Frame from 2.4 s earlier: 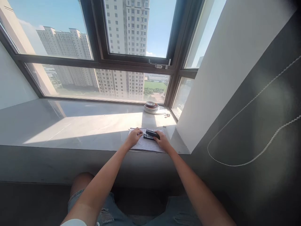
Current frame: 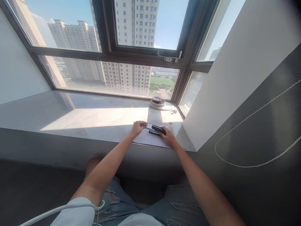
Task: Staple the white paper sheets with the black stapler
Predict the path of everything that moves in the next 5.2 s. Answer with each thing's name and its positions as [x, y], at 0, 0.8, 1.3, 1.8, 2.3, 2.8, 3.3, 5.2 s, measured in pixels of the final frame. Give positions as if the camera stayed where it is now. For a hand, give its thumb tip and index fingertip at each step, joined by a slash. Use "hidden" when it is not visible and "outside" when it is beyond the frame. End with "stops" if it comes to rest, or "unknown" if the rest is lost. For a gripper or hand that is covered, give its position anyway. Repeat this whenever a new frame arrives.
black stapler: [158, 130] [161, 130] [162, 129] [162, 129] [162, 129] [162, 129] [162, 129] [172, 130]
left hand: [147, 126]/[149, 124] [148, 126]/[150, 126] [148, 128]/[149, 128] [148, 128]/[150, 129] [148, 128]/[150, 129] [148, 129]/[150, 129] [146, 130]/[147, 124] [150, 132]/[150, 127]
right hand: [159, 132]/[159, 129] [160, 132]/[159, 129] [159, 132]/[159, 129] [159, 132]/[159, 129] [160, 132]/[159, 129] [159, 132]/[159, 129] [159, 132]/[159, 129] [172, 126]/[171, 131]

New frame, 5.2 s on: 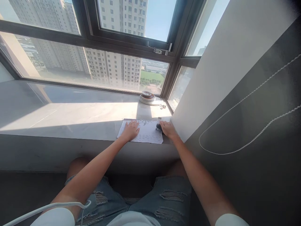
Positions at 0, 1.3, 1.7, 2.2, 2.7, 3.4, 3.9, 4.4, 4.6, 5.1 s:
black stapler: [159, 127] [162, 127] [145, 119] [151, 124] [142, 124] stops
white paper sheets: [143, 132] [143, 132] [140, 132] [146, 132] [150, 134] [108, 133] [119, 133] [137, 132] [137, 132] [141, 133]
left hand: [139, 128]/[139, 123] [140, 128]/[140, 123] [139, 127]/[139, 122] [111, 121]/[112, 118] [107, 123]/[109, 120] [88, 121]/[91, 118] [87, 121]/[90, 119] [102, 121]/[104, 118] [122, 120]/[126, 117] [134, 127]/[135, 122]
right hand: [161, 122]/[160, 126] [161, 129]/[163, 128] [146, 121]/[148, 121] [150, 125]/[153, 125] [156, 121]/[154, 120] [120, 120]/[119, 118] [132, 120]/[128, 118] [149, 122]/[146, 121] [149, 122]/[146, 121] [151, 119]/[148, 117]

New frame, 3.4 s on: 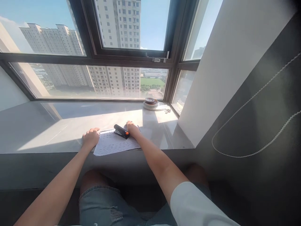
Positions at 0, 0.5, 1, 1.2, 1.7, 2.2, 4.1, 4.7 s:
black stapler: [122, 131] [122, 131] [122, 131] [122, 131] [122, 131] [153, 131] [153, 128] [150, 131]
white paper sheets: [117, 143] [128, 142] [145, 139] [146, 139] [148, 139] stops
left hand: [97, 133]/[99, 130] [97, 133]/[99, 130] [110, 131]/[112, 128] [129, 128]/[133, 125] [141, 135]/[142, 129] [138, 135]/[142, 130] unknown
right hand: [127, 128]/[126, 127] [139, 128]/[135, 126] [156, 127]/[153, 127] [156, 128]/[153, 127] [158, 125]/[154, 122] [153, 132]/[152, 128] [156, 130]/[154, 127] [154, 133]/[148, 134]

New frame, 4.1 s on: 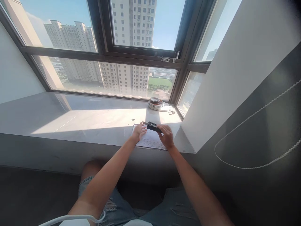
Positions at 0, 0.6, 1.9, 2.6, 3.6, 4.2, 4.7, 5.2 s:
small strip of staples: [133, 119] [133, 119] hidden hidden [140, 130] [140, 129] [141, 129] hidden
right hand: [157, 130]/[155, 126] [155, 133]/[149, 133] [170, 126]/[170, 127] [154, 130]/[154, 127] [152, 133]/[153, 129] stops

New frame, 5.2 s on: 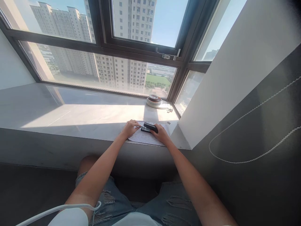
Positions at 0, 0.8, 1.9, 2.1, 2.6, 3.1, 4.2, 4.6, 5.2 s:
black stapler: [150, 127] [151, 127] [163, 130] [160, 130] [160, 130] [160, 130] [160, 130] [160, 130] [144, 126]
white paper sheets: [147, 135] [147, 135] [159, 135] [162, 136] [156, 135] [122, 131] [145, 133] [147, 135] [147, 135]
left hand: [139, 128]/[141, 127] [141, 132]/[144, 124] [118, 124]/[118, 122] [118, 124]/[118, 122] [114, 124]/[115, 121] [96, 119]/[98, 116] [123, 122]/[127, 121] [137, 130]/[138, 125] [137, 129]/[138, 124]
right hand: [151, 130]/[152, 128] [151, 130]/[153, 129] [164, 130]/[165, 130] [175, 122]/[172, 124] [164, 127]/[161, 124] [134, 121]/[131, 120] [157, 126]/[153, 122] [159, 123]/[156, 121] [142, 127]/[142, 124]

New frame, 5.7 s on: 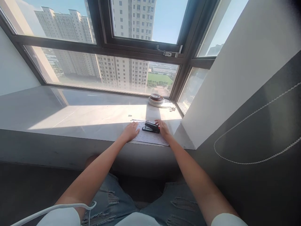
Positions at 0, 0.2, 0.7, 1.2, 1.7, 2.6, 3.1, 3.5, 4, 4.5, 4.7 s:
left hand: [139, 129]/[139, 123] [139, 129]/[139, 123] [139, 129]/[138, 123] [138, 119]/[138, 117] [138, 121]/[142, 120] [143, 122]/[143, 124] [155, 128]/[151, 133] [137, 115]/[136, 117] [130, 119]/[131, 117] [129, 120]/[128, 119] [128, 119]/[128, 119]
right hand: [158, 121]/[153, 122] [160, 122]/[156, 124] [159, 122]/[156, 122] [152, 128]/[152, 124] [154, 127]/[147, 126] [153, 126]/[153, 122] [154, 126]/[152, 125] [166, 119]/[166, 120] [166, 116]/[167, 118] [159, 119]/[157, 120] [154, 124]/[152, 124]

